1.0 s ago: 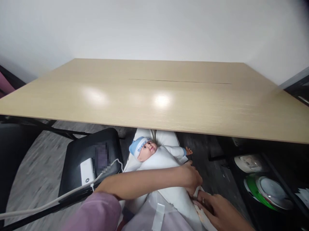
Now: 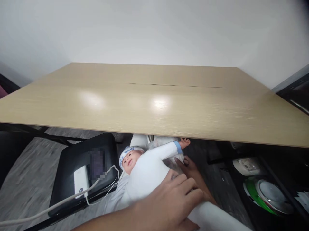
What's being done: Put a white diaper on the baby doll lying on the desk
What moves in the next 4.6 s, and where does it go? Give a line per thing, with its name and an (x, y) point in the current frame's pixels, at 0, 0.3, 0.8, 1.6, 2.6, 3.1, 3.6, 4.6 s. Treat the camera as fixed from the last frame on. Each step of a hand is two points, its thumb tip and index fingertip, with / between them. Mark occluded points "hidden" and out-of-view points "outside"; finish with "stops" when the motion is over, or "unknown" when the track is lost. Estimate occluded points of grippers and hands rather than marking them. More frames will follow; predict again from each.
baby doll in white outfit: (154, 183) (152, 185) (162, 194) (176, 139) (160, 89) (160, 84) stops
left hand: (205, 226)/(205, 201) (200, 220)/(199, 218) (145, 207)/(145, 189) (148, 130)/(146, 115) (143, 85)/(141, 78) (143, 85)/(139, 74) (119, 145)/(115, 140) (98, 166)/(92, 165)
right hand: (176, 159)/(174, 162) (185, 164)/(193, 155) (173, 166)/(168, 163) (204, 123)/(204, 122) (173, 85)/(174, 82) (173, 85)/(177, 76) (185, 186)/(184, 193) (170, 191)/(176, 204)

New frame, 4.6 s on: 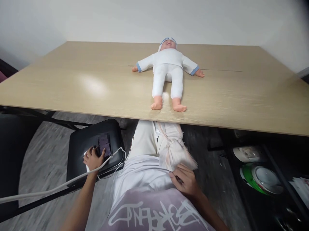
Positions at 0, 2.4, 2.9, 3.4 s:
white diaper with orange print: (174, 149) (171, 150) (174, 156) (183, 160)
left hand: (104, 149)/(98, 147) (169, 154)/(165, 152) (178, 161)/(179, 158) (185, 182)/(185, 172)

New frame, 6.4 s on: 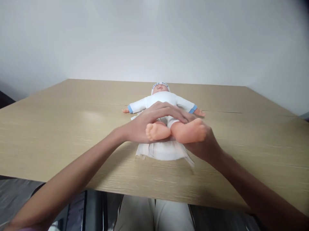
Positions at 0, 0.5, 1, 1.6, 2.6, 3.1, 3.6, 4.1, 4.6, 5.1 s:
baby doll in white outfit: (162, 100) (163, 111) stops
white diaper with orange print: (163, 150) (163, 150) (163, 148) (162, 115) (164, 124) (163, 124) (163, 124) (162, 123) (162, 116) (158, 122)
left hand: (174, 141)/(185, 126) (137, 147)/(150, 143) (150, 158)/(151, 146) (153, 103)/(152, 105) (182, 111)/(178, 109) (179, 116)/(175, 108) (180, 120)/(175, 107) (177, 119)/(174, 107) (152, 102)/(152, 100) (140, 118)/(133, 121)
right hand: (176, 134)/(172, 115) (190, 143)/(177, 145) (180, 156)/(172, 142) (176, 104)/(174, 107) (184, 120)/(185, 120) (181, 122)/(188, 123) (186, 115)/(192, 121) (172, 113)/(173, 110) (176, 120)/(171, 107) (147, 110)/(149, 110)

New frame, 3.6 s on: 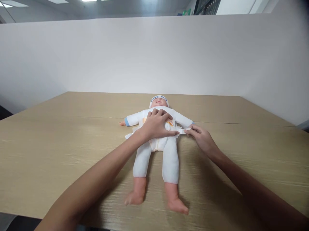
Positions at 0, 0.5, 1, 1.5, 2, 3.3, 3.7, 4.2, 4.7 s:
white diaper with orange print: (159, 141) (158, 141) (158, 134) (156, 139) (155, 140) (161, 135) stops
left hand: (178, 134)/(172, 121) (175, 133)/(172, 120) (148, 117)/(148, 114) (137, 132)/(130, 135) (144, 119)/(139, 126) (155, 159)/(151, 160) (158, 150)/(146, 152) (154, 150)/(147, 151) (152, 147)/(141, 137)
right hand: (184, 129)/(190, 135) (169, 128)/(170, 124) (173, 135)/(168, 121) (143, 125)/(145, 125) (144, 128)/(144, 122) (167, 164)/(168, 165) (163, 152)/(168, 157) (161, 156)/(163, 153) (166, 149)/(175, 144)

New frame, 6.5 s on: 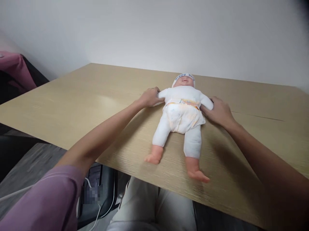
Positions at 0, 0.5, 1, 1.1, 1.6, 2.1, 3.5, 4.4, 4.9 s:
baby doll in white outfit: (182, 108) (228, 193) outside outside outside outside outside outside outside
white diaper with orange print: (182, 117) (182, 117) (182, 117) (182, 117) outside outside outside hidden hidden
left hand: (165, 100)/(160, 94) (161, 196)/(154, 164) outside outside outside outside outside outside outside
right hand: (199, 104)/(204, 101) (248, 150)/(236, 131) outside/(178, 214) outside/(184, 217) outside outside outside unknown

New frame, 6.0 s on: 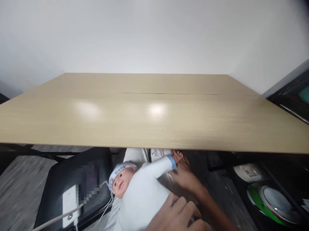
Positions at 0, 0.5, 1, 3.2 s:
baby doll in white outfit: (147, 199) (151, 200) (176, 222) (155, 96)
white diaper with orange print: (160, 155) (170, 165) stops
left hand: (206, 230)/(203, 223) outside/(179, 230) (136, 222)/(138, 186) unknown
right hand: (169, 167)/(167, 156) (166, 175)/(160, 172) (209, 198)/(196, 179) unknown

